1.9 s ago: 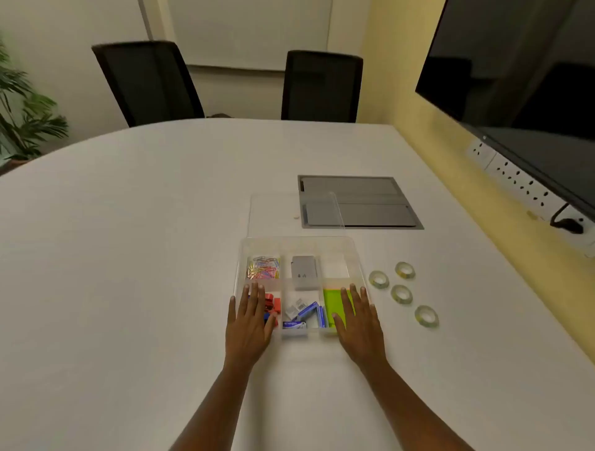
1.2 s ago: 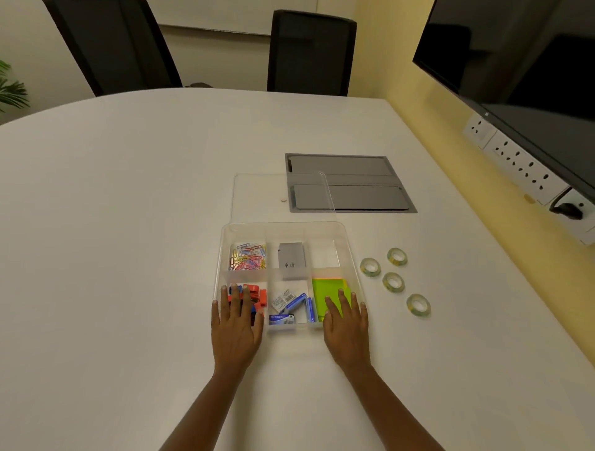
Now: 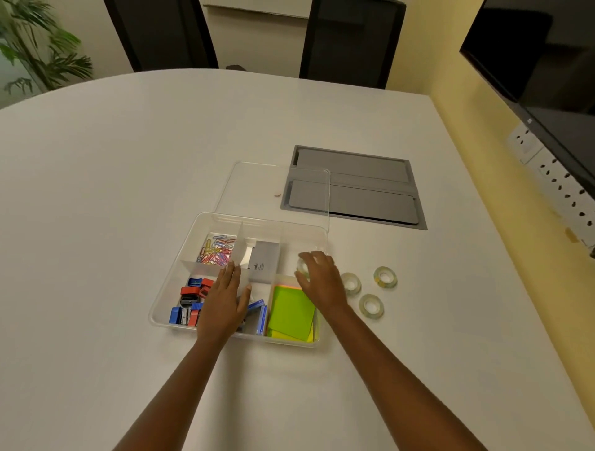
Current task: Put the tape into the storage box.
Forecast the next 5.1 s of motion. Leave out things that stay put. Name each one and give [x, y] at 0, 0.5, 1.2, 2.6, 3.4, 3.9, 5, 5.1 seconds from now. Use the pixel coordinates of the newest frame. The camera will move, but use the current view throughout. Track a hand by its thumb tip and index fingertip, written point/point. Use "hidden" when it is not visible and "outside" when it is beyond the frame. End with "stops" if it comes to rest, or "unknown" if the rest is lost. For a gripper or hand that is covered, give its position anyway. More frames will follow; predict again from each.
clear tape roll: [372, 306] [341, 288] [298, 263] [296, 251] stops
clear tape roll: [385, 277] [385, 277] [385, 277] [385, 277] [346, 259] [312, 263] hidden hidden
left hand: [248, 287]/[235, 263] [247, 288]/[235, 263] [247, 289]/[234, 264] [246, 288]/[235, 264] [246, 287]/[235, 264] [246, 288]/[235, 263] [203, 260]/[197, 239] [202, 259]/[197, 240]
right hand: [298, 270]/[301, 252] [355, 300]/[362, 284] [291, 265]/[293, 248] [336, 253]/[332, 246] [341, 262]/[343, 247] [317, 263]/[315, 248] [310, 268]/[314, 255] [318, 262]/[315, 251]

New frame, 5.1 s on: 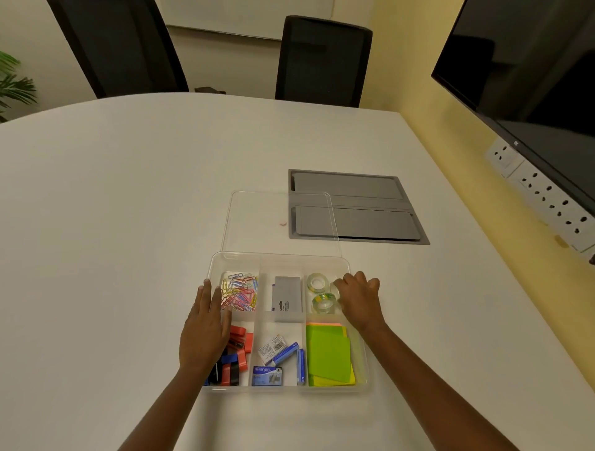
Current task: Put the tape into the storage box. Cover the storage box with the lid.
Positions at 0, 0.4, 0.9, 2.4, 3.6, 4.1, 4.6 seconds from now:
clear tape roll: hidden [337, 276] [336, 279] [317, 282] stops
left hand: [227, 307]/[216, 286] [226, 307]/[219, 288] [228, 309]/[220, 288] [228, 308]/[218, 287] [205, 319]/[200, 300] [205, 320]/[203, 306] [197, 280]/[203, 278]
right hand: [345, 293]/[338, 281] [330, 294]/[322, 279] [335, 299]/[325, 291] [324, 290]/[320, 278] [339, 296]/[337, 274] [355, 319]/[350, 324] [358, 279]/[356, 279]

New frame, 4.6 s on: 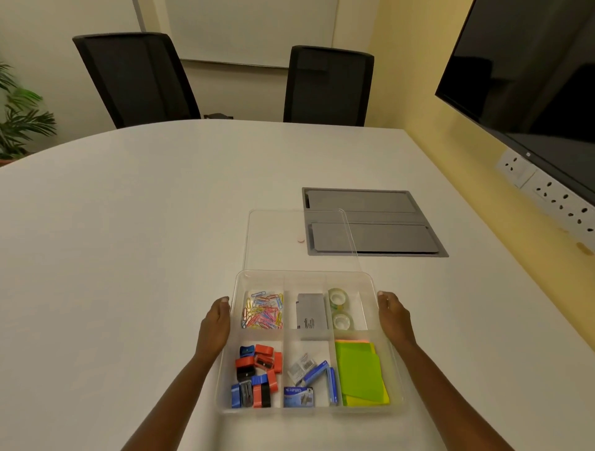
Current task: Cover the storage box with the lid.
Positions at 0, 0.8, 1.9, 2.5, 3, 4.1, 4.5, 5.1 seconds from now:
clear plastic lid with red dot: [300, 240] [302, 238] [342, 227] [331, 263] [310, 317] [310, 338] stops
left hand: [224, 300]/[228, 298] [243, 256]/[241, 256] [213, 205]/[232, 210] [233, 295]/[230, 282] [220, 349]/[214, 340] [219, 369]/[225, 375] [222, 369]/[226, 367] [266, 376]/[237, 333]
right hand: [383, 294]/[380, 294] [366, 267]/[357, 260] [435, 237]/[429, 235] [422, 266]/[429, 250] [391, 325]/[390, 304] [394, 363]/[388, 363] [393, 364]/[388, 372] [340, 365]/[345, 380]

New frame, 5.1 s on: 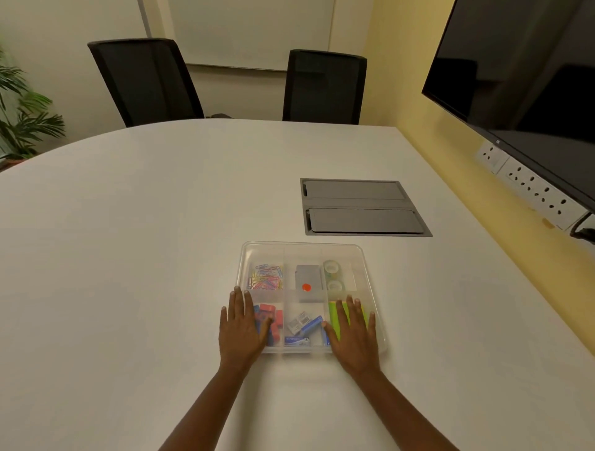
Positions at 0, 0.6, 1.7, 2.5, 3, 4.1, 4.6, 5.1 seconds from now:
left hand: [270, 314]/[245, 291] [267, 281]/[246, 263] [268, 257]/[251, 241] [262, 256]/[254, 238] [251, 272]/[241, 254] [282, 343]/[250, 298] [256, 307]/[228, 291] [238, 294]/[243, 301]
right hand: [331, 311]/[337, 331] [336, 271]/[351, 259] [339, 261]/[353, 242] [281, 256]/[296, 240] [340, 267]/[355, 256] [353, 343]/[364, 303] [367, 319]/[382, 306] [371, 308]/[371, 300]

